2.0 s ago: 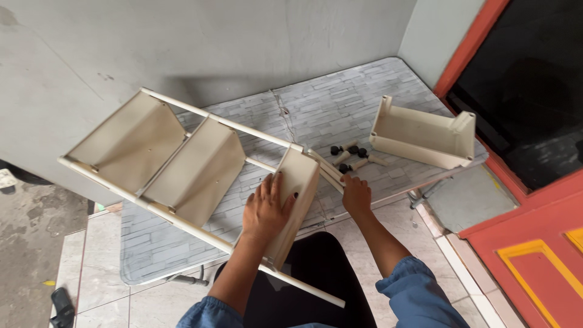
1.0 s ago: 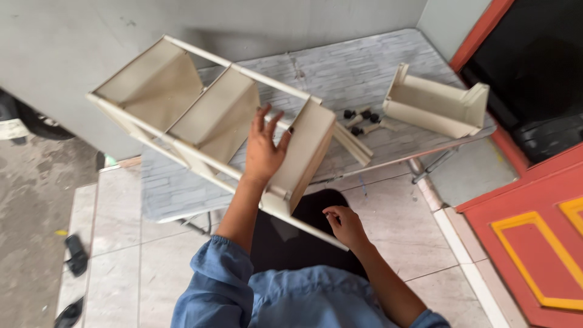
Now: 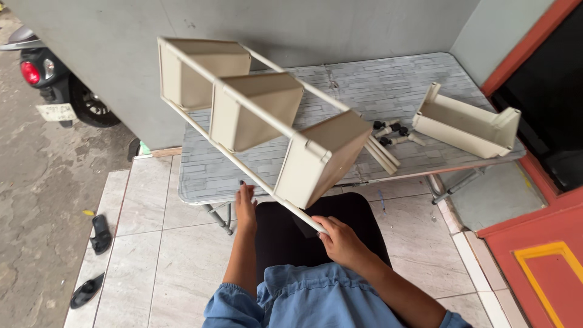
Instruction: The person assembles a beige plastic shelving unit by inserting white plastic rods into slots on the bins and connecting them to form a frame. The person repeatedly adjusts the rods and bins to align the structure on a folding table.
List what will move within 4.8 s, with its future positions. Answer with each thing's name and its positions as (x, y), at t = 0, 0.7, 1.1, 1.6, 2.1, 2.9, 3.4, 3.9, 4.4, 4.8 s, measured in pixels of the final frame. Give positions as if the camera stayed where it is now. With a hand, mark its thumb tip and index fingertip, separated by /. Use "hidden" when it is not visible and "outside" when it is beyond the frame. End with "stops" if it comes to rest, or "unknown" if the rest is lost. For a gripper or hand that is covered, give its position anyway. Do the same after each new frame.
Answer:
beige shelving unit frame with bins: (244, 108) (253, 93) stops
beige plastic bin: (323, 159) (331, 149) stops
white plastic rod: (312, 222) (336, 193) (354, 186) (348, 185) (348, 185) (347, 180) (351, 184) (346, 182) (349, 184) (351, 183)
left hand: (243, 185)/(252, 186) (284, 154)/(292, 159) (293, 138)/(298, 146) (289, 127)/(300, 146) (288, 128)/(297, 150) (290, 124)/(297, 149) (295, 115)/(295, 129) (311, 128)/(295, 138) stops
right hand: (318, 232)/(314, 216) (339, 200)/(330, 180) (348, 184)/(339, 165) (366, 190)/(361, 210) (361, 197)/(368, 204) (363, 192)/(371, 207) (367, 192)/(349, 202) (363, 196)/(353, 199) (365, 201)/(365, 188) (370, 193)/(359, 203)

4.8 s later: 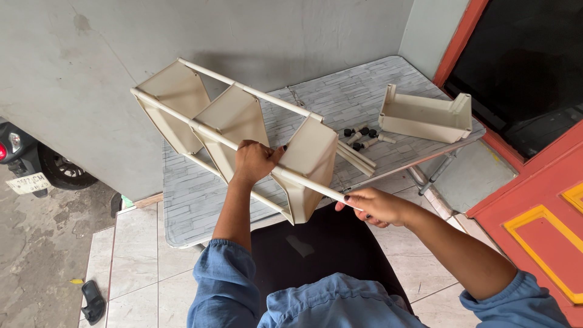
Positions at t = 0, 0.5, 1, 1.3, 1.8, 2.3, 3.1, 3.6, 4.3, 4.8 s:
beige shelving unit frame with bins: (220, 128) (220, 127) (224, 120) (228, 122) (233, 118) (233, 121) (216, 125) (219, 120) (227, 122) (247, 118)
beige plastic bin: (306, 168) (307, 168) (306, 168) (308, 169) (310, 167) (311, 166) (300, 172) (299, 180) (289, 188) (289, 196)
white plastic rod: (330, 193) (331, 183) (377, 157) (355, 155) (337, 154) (337, 153) (332, 154) stops
left hand: (283, 148)/(269, 164) (283, 148)/(272, 160) (288, 144)/(282, 132) (303, 140)/(295, 127) (303, 143)/(294, 136) (306, 143)/(298, 130) (245, 162)/(261, 156) (244, 160)/(259, 165) (235, 164)/(249, 170) (235, 163)/(250, 172)
right hand: (349, 199)/(341, 210) (362, 205)/(352, 209) (397, 186)/(387, 176) (375, 188)/(370, 171) (350, 177)/(340, 166) (345, 174)/(343, 162) (285, 149)/(282, 143) (279, 157)/(275, 145) (317, 122)/(311, 121) (308, 134)/(302, 149)

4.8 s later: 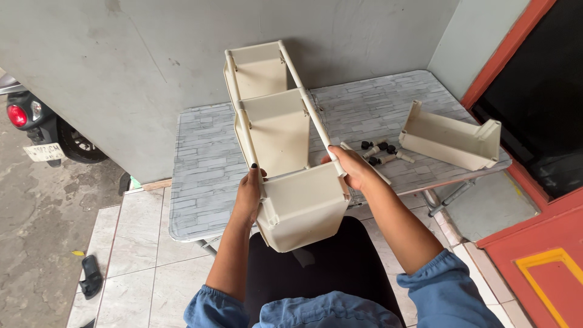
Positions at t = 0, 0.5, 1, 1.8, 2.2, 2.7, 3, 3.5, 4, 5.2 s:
beige shelving unit frame with bins: (271, 120) (270, 120) (271, 122) (275, 124) (272, 123) (276, 115) (280, 119) (274, 127) (264, 132) (288, 115)
beige plastic bin: (303, 206) (304, 208) (302, 208) (305, 211) (300, 211) (301, 200) (301, 203) (294, 210) (293, 214) (314, 198)
left hand: (253, 166)/(267, 175) (254, 165)/(268, 176) (253, 166)/(270, 178) (258, 179)/(248, 170) (258, 180)/(247, 167) (242, 186)/(239, 173) (238, 199)/(240, 187) (236, 209)/(236, 203) (225, 186)/(234, 185) (257, 201)/(255, 195)
right hand: (332, 145)/(323, 160) (331, 145)/(326, 161) (339, 155)/(325, 163) (340, 208)/(336, 212) (331, 216)/(328, 220) (351, 191)/(348, 196) (356, 186)/(361, 187) (345, 187)/(353, 182) (342, 183)/(347, 179) (337, 147)/(332, 152)

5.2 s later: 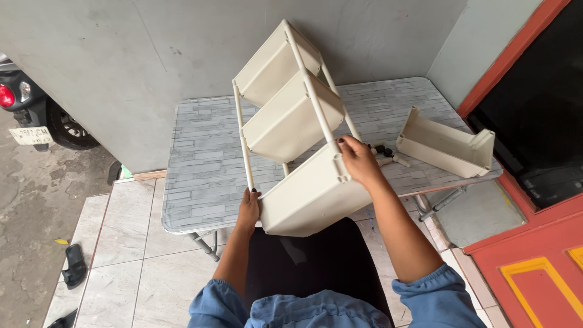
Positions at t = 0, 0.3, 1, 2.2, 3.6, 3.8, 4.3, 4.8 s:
beige shelving unit frame with bins: (291, 109) (285, 109) (263, 113) (277, 112) stops
beige plastic bin: (312, 193) (303, 196) (301, 198) (300, 201) (295, 203) (295, 203) (299, 206) (294, 209)
left hand: (254, 193)/(252, 188) (249, 182)/(243, 174) (272, 177)/(263, 156) (252, 153)/(261, 162) (248, 148)/(262, 157) (248, 151)/(261, 159) (253, 163)/(267, 164) (250, 151)/(262, 162)
right hand: (339, 143)/(333, 148) (313, 152)/(308, 147) (337, 147)/(332, 142) (327, 148)/(318, 161) (323, 143)/(325, 161) (320, 151)/(327, 155) (320, 155)/(325, 168) (316, 154)/(318, 165)

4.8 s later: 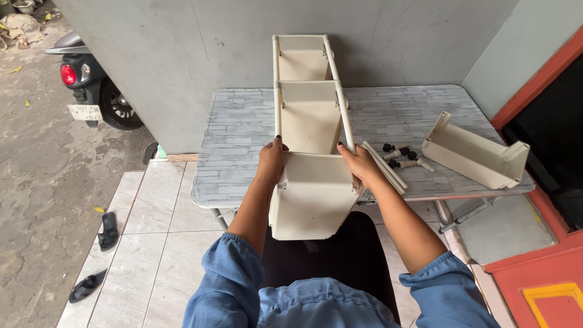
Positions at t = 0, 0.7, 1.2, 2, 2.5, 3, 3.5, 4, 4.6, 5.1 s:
beige plastic bin: (313, 196) (316, 192) (316, 194) (324, 190) (321, 193) (344, 205) (413, 221) (449, 209) (492, 147) (497, 133)
left hand: (278, 136)/(288, 148) (280, 139)/(289, 148) (278, 142)/(292, 153) (290, 141)/(300, 147) (285, 140)/(295, 151) (282, 151)/(305, 160) (332, 188)/(335, 194) (375, 188)/(374, 193) (424, 148)/(415, 144) (427, 130)/(428, 134)
right hand: (340, 146)/(341, 157) (342, 159)/(354, 159) (345, 160)/(352, 160) (351, 148)/(358, 149) (346, 151)/(354, 148) (370, 166)/(373, 173) (473, 193)/(470, 203) (537, 187)/(522, 192) (537, 182)/(541, 175) (528, 175)/(536, 168)

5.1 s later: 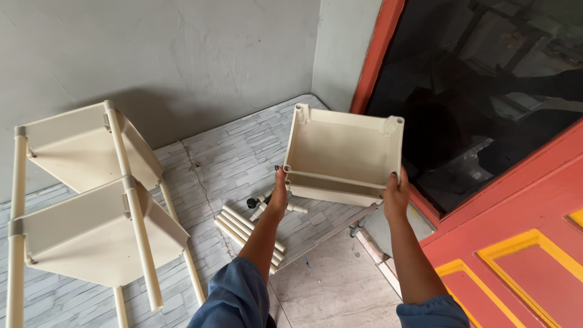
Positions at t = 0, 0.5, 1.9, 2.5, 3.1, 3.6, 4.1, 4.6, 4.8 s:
beige shelving unit frame with bins: (96, 214) (96, 214) (64, 253) (34, 300) (52, 277) (51, 301) (55, 299) (64, 291) (64, 291)
beige plastic bin: (344, 148) (338, 172) stops
left hand: (278, 169)/(288, 164) (266, 186)/(268, 182) outside outside outside/(10, 303) outside/(40, 320) outside outside/(45, 326) outside/(47, 326)
right hand: (392, 174)/(397, 162) (385, 183)/(390, 177) (169, 279)/(166, 253) outside/(168, 322) outside outside outside outside outside

